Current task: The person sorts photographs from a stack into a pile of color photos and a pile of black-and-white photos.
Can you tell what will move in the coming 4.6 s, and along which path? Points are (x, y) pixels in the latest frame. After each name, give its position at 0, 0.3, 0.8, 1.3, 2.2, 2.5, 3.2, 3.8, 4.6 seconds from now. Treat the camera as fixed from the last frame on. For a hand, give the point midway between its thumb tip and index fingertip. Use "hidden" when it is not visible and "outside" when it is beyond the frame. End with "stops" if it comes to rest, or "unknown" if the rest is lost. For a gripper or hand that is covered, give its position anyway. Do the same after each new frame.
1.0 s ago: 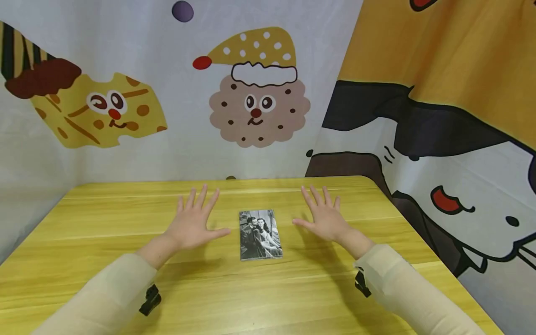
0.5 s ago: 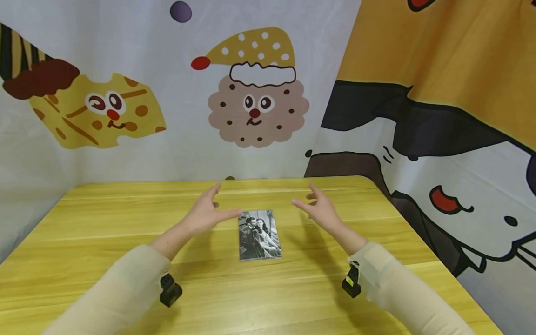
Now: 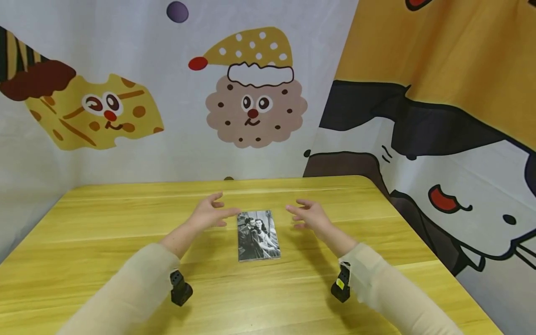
black-and-white photo of a couple: (258, 234) (258, 234) (258, 234) (258, 234) (259, 230) (258, 228) (255, 226) (244, 224) (223, 227)
left hand: (230, 201) (230, 212) (238, 226) (239, 225) (239, 223) (240, 221) (235, 218) (226, 216) (204, 221)
right hand: (294, 204) (287, 211) (277, 220) (277, 216) (276, 220) (273, 221) (269, 217) (261, 216) (242, 219)

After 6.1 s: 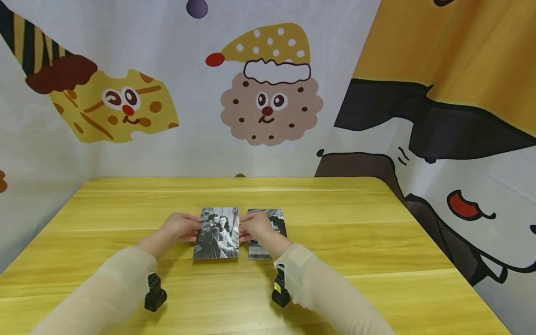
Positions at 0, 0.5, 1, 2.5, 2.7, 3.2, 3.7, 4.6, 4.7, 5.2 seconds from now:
black-and-white photo of a couple: (218, 232) (225, 241) stops
black-and-white photo of two people with striped clothing: (269, 232) (269, 232) (269, 232) (272, 234) (273, 234) (271, 231) (271, 228) (268, 224) (267, 224) (263, 222)
left hand: (200, 226) (202, 218) (231, 212) (253, 228) (253, 228) (252, 225) (251, 224) (249, 218) (248, 217) (243, 214)
right hand: (239, 224) (248, 217) (270, 211) (284, 231) (285, 230) (284, 224) unknown

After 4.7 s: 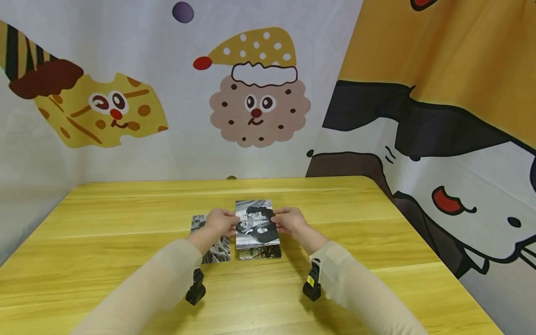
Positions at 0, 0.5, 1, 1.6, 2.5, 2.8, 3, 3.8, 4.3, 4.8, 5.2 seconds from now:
black-and-white photo of two people with striped clothing: (255, 223) (252, 222) (242, 222) (226, 223) (207, 231) (202, 234) (209, 237) stops
color photo of an outdoor scene with trees and sky: (260, 252) (260, 252) (260, 252) (260, 252) (260, 252) (260, 252) (260, 252) (260, 252) (260, 252) (260, 232) (261, 230)
left hand: (239, 219) (234, 216) (225, 215) (210, 217) (193, 226) (190, 226) (192, 223) (231, 219) (239, 226) stops
right hand: (273, 217) (269, 214) (261, 214) (247, 215) (233, 224) (231, 225) (232, 224) (267, 215) (278, 220) stops

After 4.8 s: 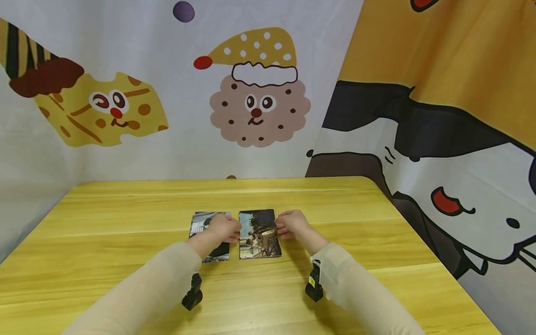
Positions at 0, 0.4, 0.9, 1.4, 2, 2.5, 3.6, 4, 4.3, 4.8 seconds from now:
color photo of an outdoor scene with trees and sky: (260, 233) (260, 232) (261, 230) (261, 227) (264, 224) (270, 223) (288, 221) (296, 221) (300, 224) (303, 229)
left hand: (241, 226) (242, 224) (242, 223) (243, 221) (246, 218) (251, 216) (268, 212) (275, 213) (279, 215) (282, 220)
right hand: (278, 220) (278, 218) (278, 219) (277, 218) (279, 215) (284, 212) (303, 211) (310, 212) (314, 214) (318, 219)

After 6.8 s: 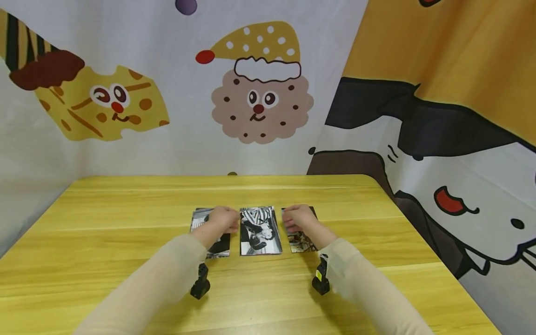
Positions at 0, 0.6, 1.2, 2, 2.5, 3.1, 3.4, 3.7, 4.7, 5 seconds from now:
black-and-white photo of a person with a zebra-stripe pattern: (260, 230) (260, 230) (259, 229) (260, 226) (263, 219) (261, 216) (258, 215) (252, 214) (227, 216) (221, 218)
left hand: (239, 217) (241, 218) (241, 222) (241, 214) (245, 212) (242, 208) (238, 207) (233, 206) (211, 208) (204, 211)
right hand: (284, 213) (279, 215) (281, 213) (280, 210) (278, 209) (276, 207) (273, 208) (268, 207) (248, 210) (242, 213)

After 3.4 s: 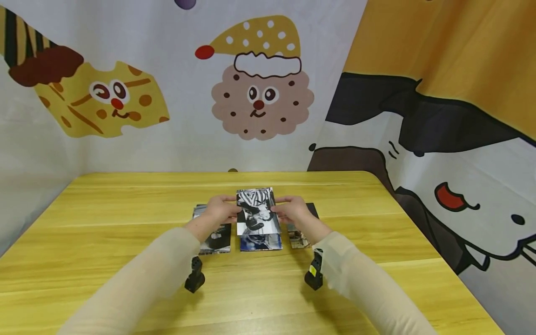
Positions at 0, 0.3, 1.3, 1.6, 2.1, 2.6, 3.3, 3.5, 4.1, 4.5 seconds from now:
black-and-white photo of a person with a zebra-stripe pattern: (258, 211) (252, 210) (228, 212) (221, 214) (212, 221) (211, 231) stops
blue and purple color photo: (260, 242) (260, 242) (260, 242) (260, 242) (260, 242) (260, 242) (260, 242) (260, 242) (260, 242) (257, 225)
left hand: (238, 203) (233, 203) (212, 205) (204, 208) (194, 216) (191, 215) (229, 207) (237, 210) (243, 216) (244, 216)
right hand: (273, 205) (269, 204) (248, 207) (242, 209) (235, 215) (234, 216) (261, 208) (269, 207) (279, 211) (280, 209)

